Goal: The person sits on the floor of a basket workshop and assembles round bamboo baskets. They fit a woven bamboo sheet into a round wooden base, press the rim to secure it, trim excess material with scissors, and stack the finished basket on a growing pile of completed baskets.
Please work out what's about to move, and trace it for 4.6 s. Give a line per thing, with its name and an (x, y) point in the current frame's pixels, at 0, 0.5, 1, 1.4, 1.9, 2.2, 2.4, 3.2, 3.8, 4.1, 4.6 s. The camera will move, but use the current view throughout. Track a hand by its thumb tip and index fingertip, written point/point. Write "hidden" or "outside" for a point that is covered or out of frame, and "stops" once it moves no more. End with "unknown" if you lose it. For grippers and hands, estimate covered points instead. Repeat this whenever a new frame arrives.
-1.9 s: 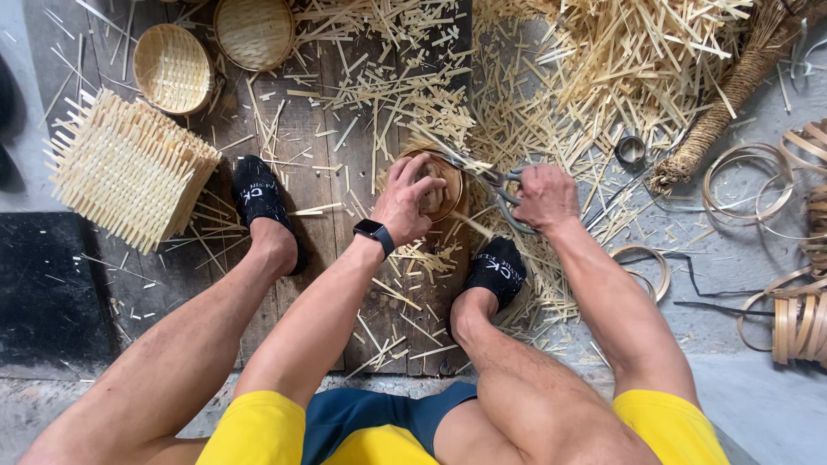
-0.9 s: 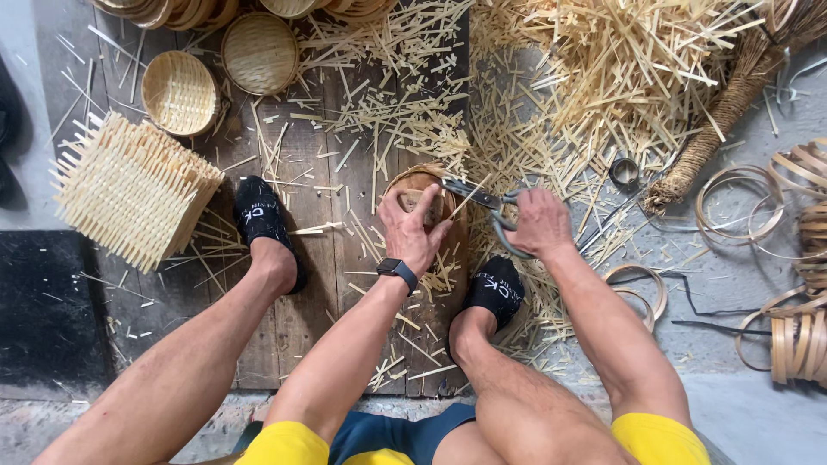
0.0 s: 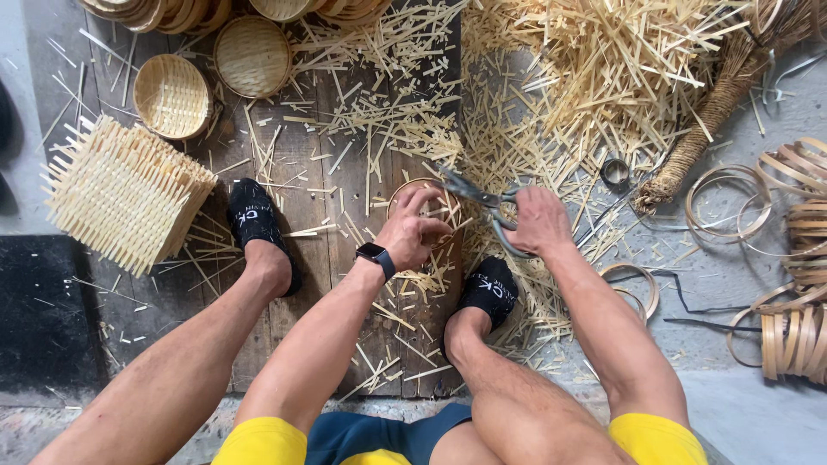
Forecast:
metal scissors: (487, 200) (540, 189) (535, 185) stops
round wooden mold with handle: (428, 213) (432, 216) (432, 225) (432, 221) (426, 218) (424, 221) (424, 217) (462, 217) (445, 227) (429, 220) (405, 203)
round woven bamboo basket: (425, 211) (432, 217) (432, 225) (431, 229) (426, 222) (424, 226) (423, 223) (397, 194) hidden hidden hidden
woven bamboo sheet: (119, 194) (119, 194) (119, 194) (119, 194) (119, 194) (119, 194) (119, 194) (119, 194) (119, 194) (119, 194) (99, 175)
left hand: (426, 245)/(450, 232) (433, 207)/(401, 160) (434, 181)/(433, 178) (420, 180)/(420, 183) (402, 221)/(404, 218) (409, 236)/(413, 230) (409, 230)/(412, 225) (384, 143)/(387, 164) (357, 65)/(373, 125) (406, 201)/(402, 191) (160, 200)/(115, 163)
right hand: (500, 217)/(523, 207) (537, 220)/(567, 193) (455, 205)/(454, 201) (455, 204)/(451, 210) (450, 219)/(452, 225) (442, 230)/(444, 235) (441, 232)/(441, 238) (488, 210)/(461, 211) (474, 225)/(451, 228) (466, 202)/(436, 206) (437, 211)/(430, 213)

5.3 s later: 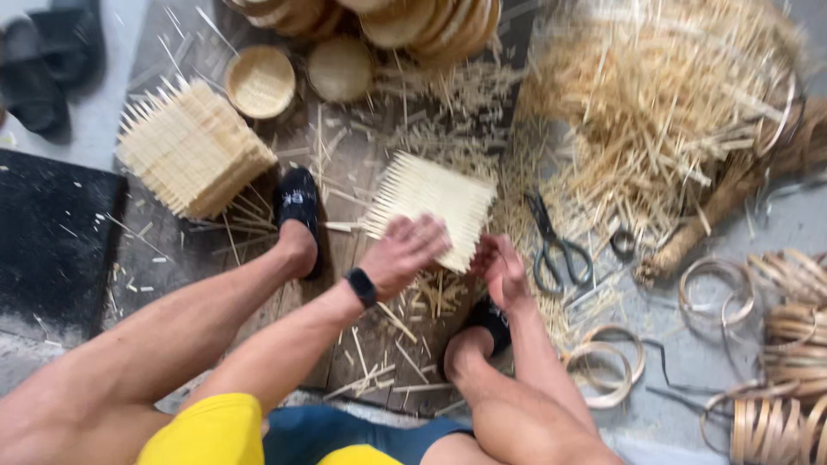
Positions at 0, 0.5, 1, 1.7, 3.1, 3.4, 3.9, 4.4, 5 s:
woven bamboo sheet: (430, 209) (434, 244) (421, 250) (428, 250) stops
thin bamboo hoop: hidden (597, 382) (597, 382) (622, 386) outside (440, 444) (396, 355) (403, 326) (421, 257)
left hand: (411, 250)/(447, 240) (407, 234)/(398, 227) (388, 242)/(368, 223) (369, 227)/(343, 204) (458, 203)/(433, 268) (424, 192)/(421, 253) (404, 186)/(407, 207) (415, 195)/(408, 215) (397, 231)/(396, 226)
right hand: (504, 242)/(482, 240) (463, 248)/(470, 241) (471, 265)/(485, 257) (574, 349)/(580, 356) (446, 276)/(459, 278) (427, 256)/(437, 256) (508, 216)/(503, 248) (494, 214)/(488, 255) (459, 243)/(465, 237)

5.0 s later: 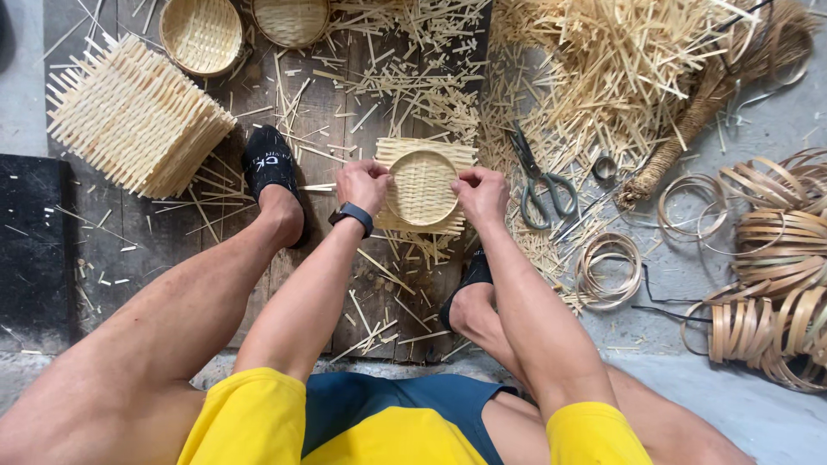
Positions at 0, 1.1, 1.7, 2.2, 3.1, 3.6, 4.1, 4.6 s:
metal scissors: (535, 174) (535, 174) (535, 174) (535, 174) (535, 174) (535, 174) (542, 162) (538, 191)
round wooden mold with handle: hidden hidden hidden hidden hidden (436, 148) (430, 166) (439, 155)
woven bamboo sheet: (423, 186) (423, 186) (423, 186) (428, 172) (425, 169) (427, 152) (429, 160) (439, 153)
thin bamboo hoop: (423, 189) (417, 181) (420, 177) (426, 170) (425, 157) hidden hidden hidden
left hand: (389, 174)/(386, 169) (393, 165)/(384, 155) (394, 159)/(386, 159) (434, 130)/(435, 131) (438, 118)/(433, 129) (431, 166)/(430, 162) (449, 191)/(439, 156) (457, 175)/(466, 157)
right hand: (454, 178)/(459, 171) (446, 168)/(451, 160) (445, 169)/(451, 162) (413, 196)/(409, 211) (445, 145)/(450, 159) (580, 147)/(611, 144) (524, 187)/(556, 161) (528, 212)/(537, 201)

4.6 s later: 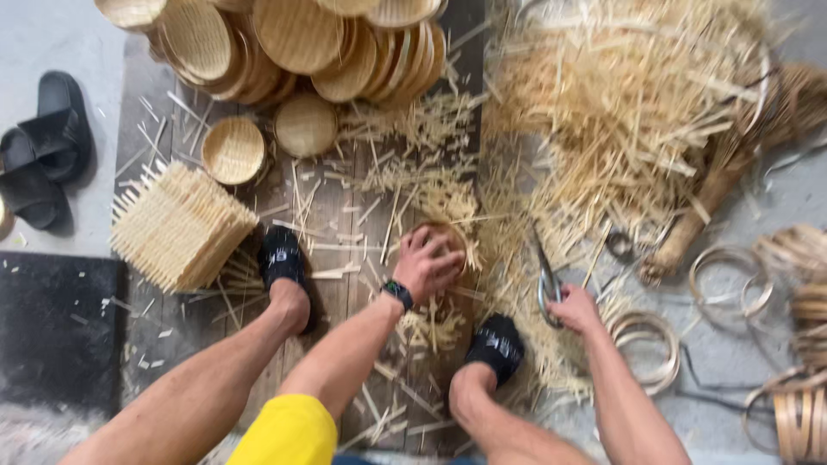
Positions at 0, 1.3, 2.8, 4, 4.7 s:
metal scissors: (549, 278) (493, 267) (500, 270) (497, 276) (481, 267)
round wooden mold with handle: (437, 251) (435, 261) (437, 270) (432, 277) (431, 276)
woven bamboo sheet: (437, 248) (435, 257) (437, 267) (432, 274) (431, 275)
thin bamboo hoop: hidden (435, 259) (437, 269) (432, 275) (431, 276)
left hand: (456, 269)/(463, 252) (443, 281)/(421, 243) (456, 297)/(450, 256) (431, 300)/(435, 258) (441, 302)/(451, 271)
right hand: (541, 299)/(551, 286) (495, 289)/(527, 276) (510, 288)/(535, 277) (518, 283)/(527, 283) (503, 285)/(518, 272)

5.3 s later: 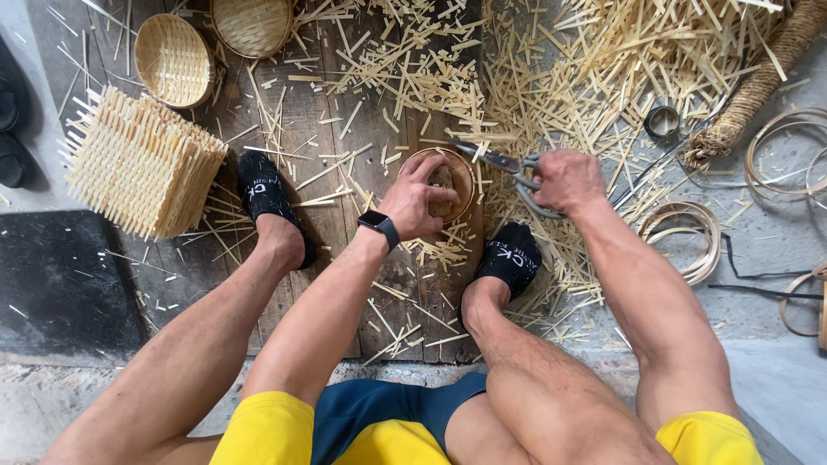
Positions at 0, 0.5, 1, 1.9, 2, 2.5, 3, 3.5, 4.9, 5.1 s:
metal scissors: (508, 164) (578, 136) stops
round wooden mold with handle: (439, 185) (440, 196) (452, 207) (445, 191) (444, 194) (470, 202) (472, 182) (505, 179) (430, 156) (430, 156)
woven bamboo sheet: (438, 185) (441, 194) (450, 206) (444, 194) (443, 197) (444, 179) (426, 167) hidden hidden hidden
thin bamboo hoop: (438, 185) (441, 194) (450, 205) (444, 194) (443, 197) (444, 179) (426, 167) hidden hidden hidden
woven bamboo sheet: (133, 161) (133, 161) (133, 161) (133, 161) (133, 161) (133, 161) (133, 161) (133, 161) (128, 140) (128, 143)
left hand: (439, 221)/(458, 199) (437, 156)/(436, 148) (448, 159)/(444, 155) (419, 198)/(423, 200) (421, 207)/(427, 206) (436, 192)/(432, 175) (411, 130)/(419, 133) outside (149, 167)/(138, 146) (176, 177)/(125, 156)
right hand: (541, 176)/(551, 179) (497, 185)/(506, 164) (473, 182)/(476, 181) (468, 207)/(464, 208) (466, 210)/(463, 212) (463, 199)/(465, 193) (488, 181)/(471, 176) (531, 176)/(508, 178) (483, 178)/(475, 184) (481, 179)/(472, 185)

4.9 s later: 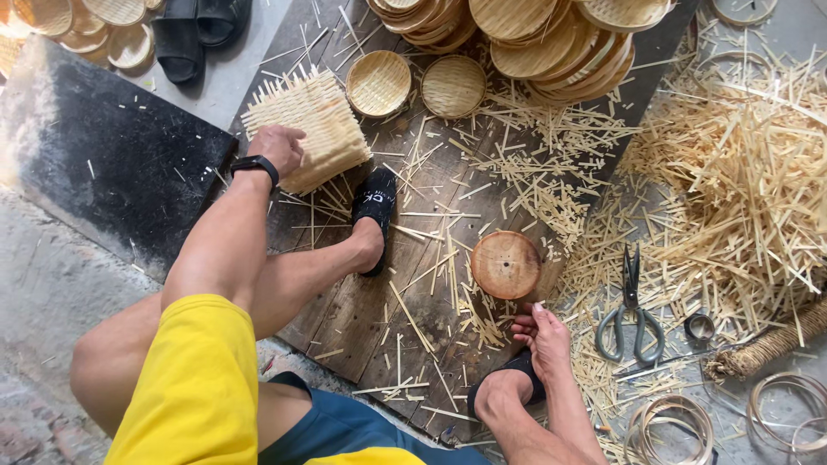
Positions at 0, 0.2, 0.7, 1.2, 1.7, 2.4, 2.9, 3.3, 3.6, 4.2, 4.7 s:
woven bamboo sheet: (306, 125) (306, 128) (309, 130) (286, 68) (504, 273) (504, 278) (500, 282) (492, 287) (507, 295) stops
thin bamboo hoop: hidden hidden hidden hidden (673, 458) (673, 458) (673, 458) (673, 458) (672, 461) (599, 347) (538, 358)
left hand: (299, 149)/(301, 130) (312, 166)/(288, 132) (311, 163)/(292, 131) (269, 70)/(270, 71) (479, 320)/(496, 314) (466, 260)/(459, 248) (454, 268)/(445, 244) (441, 266)/(433, 246) (452, 248)/(434, 217) (572, 258)/(570, 282) (542, 263)/(507, 277)
right hand: (538, 305)/(525, 306) (535, 305)/(523, 305) (536, 305)/(523, 306) (536, 305)/(524, 305) (533, 293)/(541, 285) (525, 294)/(539, 292) (516, 296)/(533, 297) (646, 423)/(656, 434) (641, 428)/(641, 431) (704, 394)/(713, 371) (610, 295)/(622, 351)

